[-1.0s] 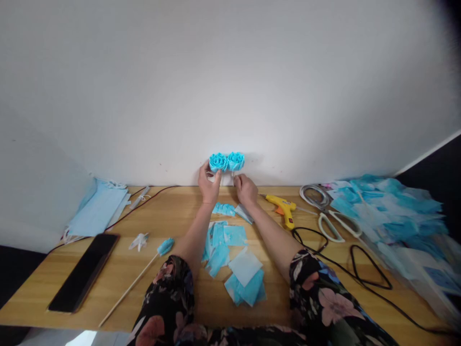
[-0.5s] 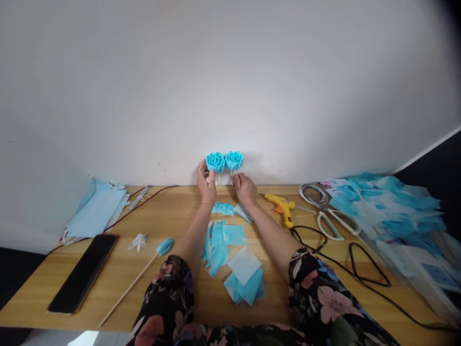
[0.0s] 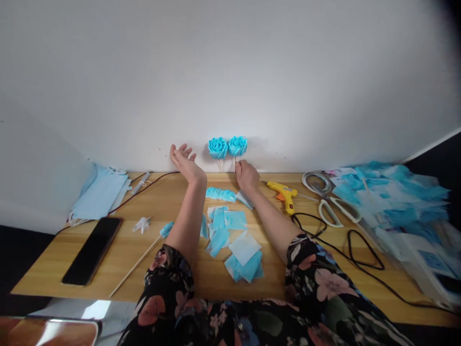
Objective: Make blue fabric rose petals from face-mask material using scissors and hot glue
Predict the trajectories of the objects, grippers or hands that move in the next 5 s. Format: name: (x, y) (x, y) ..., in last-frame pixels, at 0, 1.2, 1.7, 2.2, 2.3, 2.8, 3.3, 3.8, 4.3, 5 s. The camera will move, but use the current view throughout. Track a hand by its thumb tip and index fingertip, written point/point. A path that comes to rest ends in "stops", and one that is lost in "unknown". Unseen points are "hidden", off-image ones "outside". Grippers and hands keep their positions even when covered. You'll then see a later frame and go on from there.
small folded pale mask piece: (244, 200) (244, 200) (218, 195) (240, 199) (244, 199) stops
left hand: (173, 151)/(173, 145) (66, 170)/(34, 110) unknown
right hand: (237, 163)/(239, 168) (189, 254)/(176, 236) (218, 197)/(210, 191) (220, 192)/(215, 190) (233, 179)/(229, 181) (243, 164)/(240, 168) (243, 164)/(240, 171) (239, 164)/(238, 172) (236, 167)/(234, 167) (236, 166)/(235, 169)

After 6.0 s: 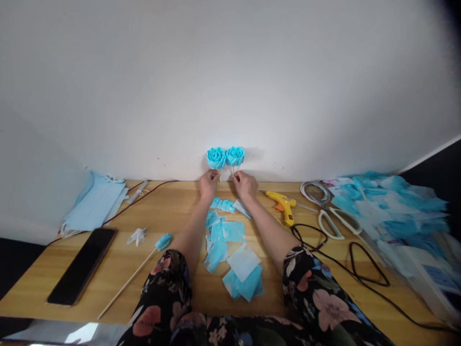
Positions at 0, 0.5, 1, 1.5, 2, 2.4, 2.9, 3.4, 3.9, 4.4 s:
right hand: (233, 175)/(233, 179) (233, 176)/(233, 179) (233, 176)/(233, 179) (233, 174)/(232, 175) (234, 174)/(233, 175) (234, 173)/(233, 174) (234, 173)/(233, 174) (235, 173)/(234, 175) (234, 174)/(233, 184) (216, 176)/(210, 166)

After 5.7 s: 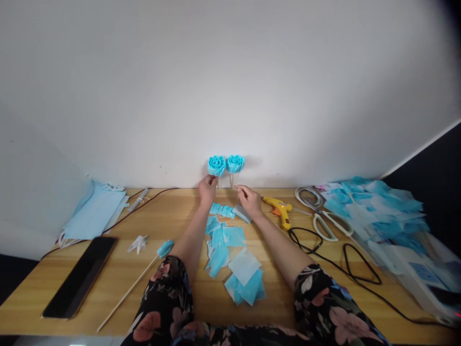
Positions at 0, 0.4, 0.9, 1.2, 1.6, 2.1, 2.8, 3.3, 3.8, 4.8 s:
left hand: (216, 178)/(217, 180) (218, 176)/(218, 179) (217, 177)/(217, 180) (217, 177)/(216, 181) (218, 176)/(217, 180) (218, 176)/(218, 180) (211, 177)/(214, 175) (216, 171)/(220, 169) (229, 178)/(228, 169) (232, 181)/(235, 177)
right hand: (239, 189)/(234, 188) (238, 189)/(233, 188) (238, 189)/(233, 188) (238, 189)/(233, 188) (238, 189)/(232, 188) (238, 189)/(232, 188) (238, 189)/(233, 189) (238, 189)/(232, 188) (238, 189)/(232, 188) (233, 179)/(233, 182)

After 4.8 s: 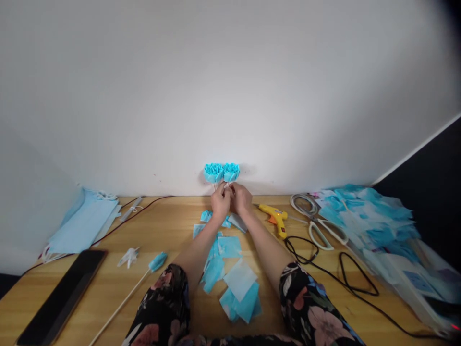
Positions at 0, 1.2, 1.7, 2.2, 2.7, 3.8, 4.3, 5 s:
left hand: (227, 189)/(231, 184) (240, 194)/(247, 190) (214, 180)/(208, 182) (216, 176)/(213, 180) (214, 176)/(212, 180) (154, 169)/(151, 172) unknown
right hand: (229, 187)/(229, 189) (229, 190)/(229, 193) (228, 186)/(229, 190) (229, 187)/(229, 189) (229, 187)/(229, 190) (211, 238)/(205, 234) (221, 247)/(215, 243) (244, 227)/(238, 225)

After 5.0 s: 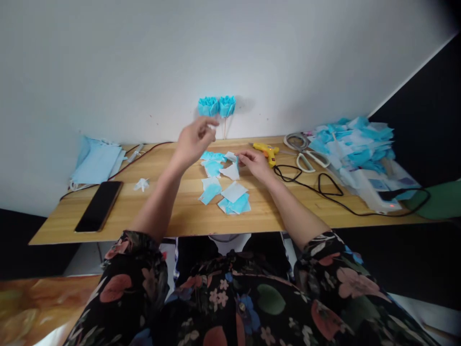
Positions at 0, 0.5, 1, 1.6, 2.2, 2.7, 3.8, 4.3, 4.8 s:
white-backed mask fabric square: (234, 192) (234, 192) (234, 192) (234, 192) (234, 192) (234, 192) (236, 172) (232, 165) (238, 172)
left hand: (212, 133)/(217, 128) (201, 169)/(208, 158) (199, 167)/(206, 160) (207, 174)/(214, 171) (205, 165)/(209, 159) (205, 163)/(208, 158) (212, 167)/(216, 169) (212, 165)/(215, 169) (217, 171)/(219, 175)
right hand: (238, 156)/(234, 157) (235, 158)/(228, 159) (230, 169)/(225, 167) (239, 160)/(240, 160) (230, 166)/(229, 160) (236, 166)/(231, 159) (240, 166)/(245, 171) (236, 156)/(236, 162) (241, 191)/(229, 178)

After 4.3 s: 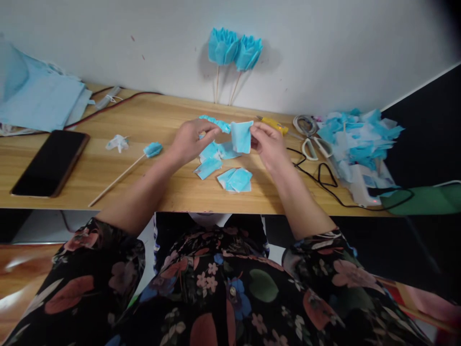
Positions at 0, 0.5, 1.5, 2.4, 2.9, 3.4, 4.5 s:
white-backed mask fabric square: (241, 136) (248, 145) hidden hidden hidden hidden hidden
stack of blue mask fabric squares: (236, 180) (236, 180) (227, 160) (215, 118) (225, 164) (212, 183) (212, 183)
blue and white mask fabric square: hidden hidden hidden (234, 147) (260, 134) (244, 129) (228, 135)
left hand: (219, 131)/(219, 138) (224, 141)/(223, 146) (235, 161)/(240, 141) (214, 118)/(206, 122) (216, 154)/(233, 148) (227, 139)/(232, 137) (219, 124)/(222, 125)
right hand: (250, 125)/(245, 133) (247, 169)/(236, 152) (236, 155)/(236, 146) (239, 150)/(241, 153) (267, 138)/(265, 144) (249, 133)/(245, 139) (236, 125)/(234, 134)

